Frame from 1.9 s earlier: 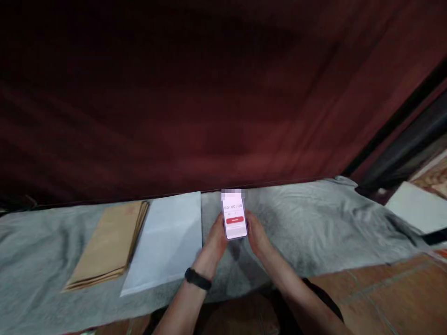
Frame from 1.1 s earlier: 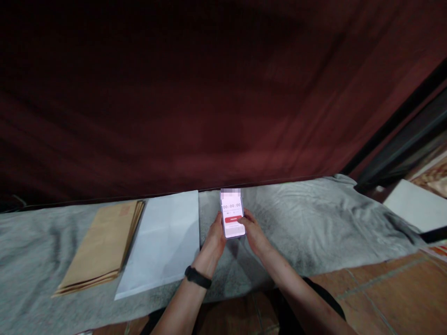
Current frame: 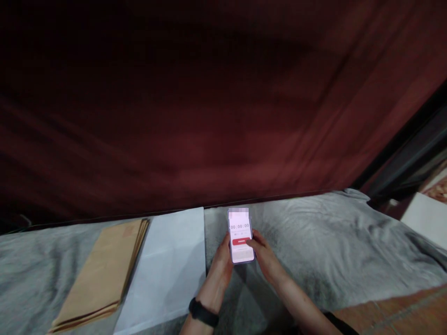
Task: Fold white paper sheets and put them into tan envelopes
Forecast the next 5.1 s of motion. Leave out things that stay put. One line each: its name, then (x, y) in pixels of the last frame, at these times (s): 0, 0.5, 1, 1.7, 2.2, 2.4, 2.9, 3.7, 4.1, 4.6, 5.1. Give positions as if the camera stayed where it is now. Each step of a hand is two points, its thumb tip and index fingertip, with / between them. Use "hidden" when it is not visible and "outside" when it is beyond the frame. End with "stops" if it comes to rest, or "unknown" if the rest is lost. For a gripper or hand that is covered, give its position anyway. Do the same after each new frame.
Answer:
smartphone in purple case: (241, 235) (241, 235) (243, 238) (245, 237) (247, 240) (247, 240) (248, 241) (250, 241) (256, 244) (281, 237) (296, 235)
left hand: (232, 233)/(241, 234) (233, 232)/(241, 232) (234, 235)/(242, 233) (234, 235)/(243, 234) (238, 236)/(246, 236) (238, 238)/(247, 237) (239, 239)/(247, 237) (239, 238)/(248, 237) (235, 243)/(236, 242) (210, 265)/(203, 246) (211, 270)/(208, 251)
right hand: (247, 241)/(245, 233) (248, 240)/(246, 233) (248, 247)/(246, 237) (255, 236)/(249, 238) (258, 238)/(254, 241) (258, 240)/(255, 242) (258, 241)/(255, 243) (260, 240)/(256, 242) (262, 241)/(261, 243) (288, 236)/(286, 237) (303, 235)/(301, 236)

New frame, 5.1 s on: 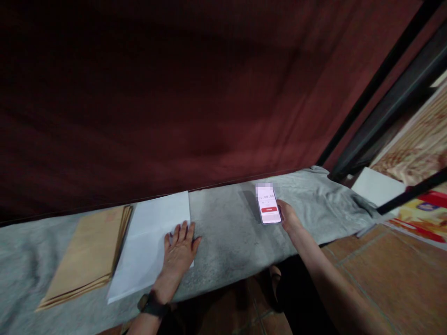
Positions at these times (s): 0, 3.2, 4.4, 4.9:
smartphone in purple case: (267, 204) (292, 202) stops
white paper sheet: (156, 241) (228, 231) (227, 230) (230, 225)
left hand: (196, 240)/(193, 226) (247, 256)/(255, 238) (234, 236)/(234, 221) (240, 238)/(239, 223)

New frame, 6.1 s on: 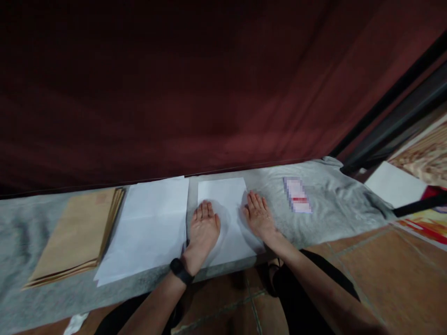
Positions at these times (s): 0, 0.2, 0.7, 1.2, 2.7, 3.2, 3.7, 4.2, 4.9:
white paper sheet: (227, 218) (226, 217) (225, 218) (226, 217) (226, 205) (225, 204) (230, 221) (227, 204) (229, 203)
left hand: (217, 216)/(211, 203) (227, 207)/(228, 192) (213, 204)/(207, 192) (231, 239)/(230, 220) (206, 221)/(208, 223) (204, 219)/(205, 221) (205, 242)/(212, 237) (203, 217)/(202, 227) (203, 209)/(203, 214)
right hand: (244, 209)/(246, 196) (235, 209)/(233, 196) (242, 205)/(246, 191) (235, 229)/(233, 212) (251, 201)/(252, 208) (247, 203)/(248, 205) (258, 225)/(254, 226) (251, 206)/(252, 212) (249, 200)/(253, 204)

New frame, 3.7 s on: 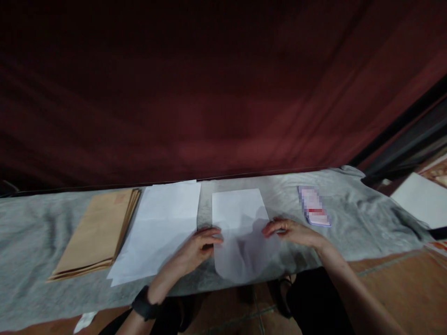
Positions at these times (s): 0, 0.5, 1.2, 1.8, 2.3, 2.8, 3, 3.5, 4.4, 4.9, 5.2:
white paper sheet: (241, 230) (238, 211) stops
left hand: (215, 249)/(222, 245) (213, 223)/(212, 233) (214, 214)/(213, 220) (215, 213)/(212, 216) (244, 213)/(242, 199) (230, 210)/(223, 197) (226, 210)/(219, 198) (239, 218)/(239, 202) (238, 233)/(238, 213) (239, 241)/(228, 219) (235, 239)/(221, 219)
right hand: (271, 236)/(266, 237) (263, 215)/(263, 221) (261, 209)/(264, 212) (241, 210)/(242, 196) (243, 214)/(241, 200) (252, 207)/(254, 195) (261, 206)/(264, 195) (234, 208)/(233, 198) (248, 226)/(245, 208) (256, 231)/(257, 212) (261, 225)/(266, 209)

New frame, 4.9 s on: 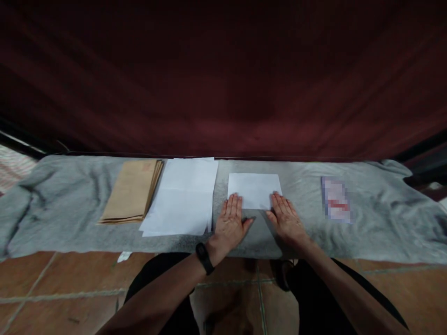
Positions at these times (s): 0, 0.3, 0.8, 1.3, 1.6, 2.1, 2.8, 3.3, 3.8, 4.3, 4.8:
white paper sheet: (255, 191) (255, 191) (254, 190) (251, 189) (254, 189) (253, 189) (257, 190) (254, 189) (254, 189) (257, 185) (244, 172)
left hand: (251, 219)/(242, 198) (247, 217)/(235, 197) (250, 198)/(251, 185) (239, 189)/(235, 176) (250, 189)/(251, 176) (243, 185)/(241, 173) (242, 187)/(236, 174) (256, 204)/(253, 188) (256, 206)/(249, 188) (264, 208)/(255, 186) (242, 179)/(248, 183)
right hand: (268, 214)/(271, 196) (275, 209)/(281, 195) (253, 195)/(253, 185) (265, 188)/(271, 179) (255, 184)/(255, 176) (262, 185)/(267, 176) (282, 190)/(288, 180) (266, 201)/(268, 188) (279, 195)/(282, 192) (280, 185)/(280, 190) (278, 184)/(273, 182)

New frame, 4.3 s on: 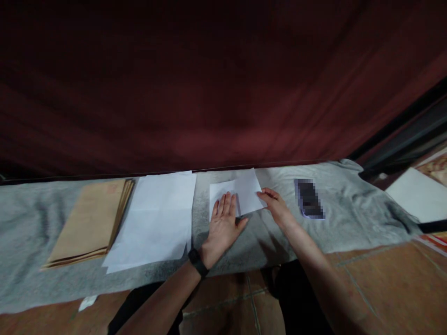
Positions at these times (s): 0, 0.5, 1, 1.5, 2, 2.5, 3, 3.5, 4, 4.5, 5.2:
white paper sheet: (236, 195) (221, 184) (234, 200) (235, 206) stops
left hand: (245, 218)/(235, 197) (219, 192)/(226, 195) (212, 206)/(209, 201) (212, 215)/(206, 197) (221, 222)/(223, 204) (226, 234)/(222, 213) (227, 225)/(225, 206) (229, 214)/(228, 197) (222, 208)/(218, 194) (229, 204)/(229, 191) (219, 209)/(217, 193)
right hand: (257, 194)/(258, 198) (256, 192)/(251, 190) (255, 202)/(253, 201) (257, 206)/(252, 202) (236, 219)/(233, 204) (238, 235)/(243, 214) (247, 222)/(249, 206) (234, 214)/(235, 200) (245, 204)/(251, 193) (231, 200)/(233, 191) (251, 203)/(256, 191)

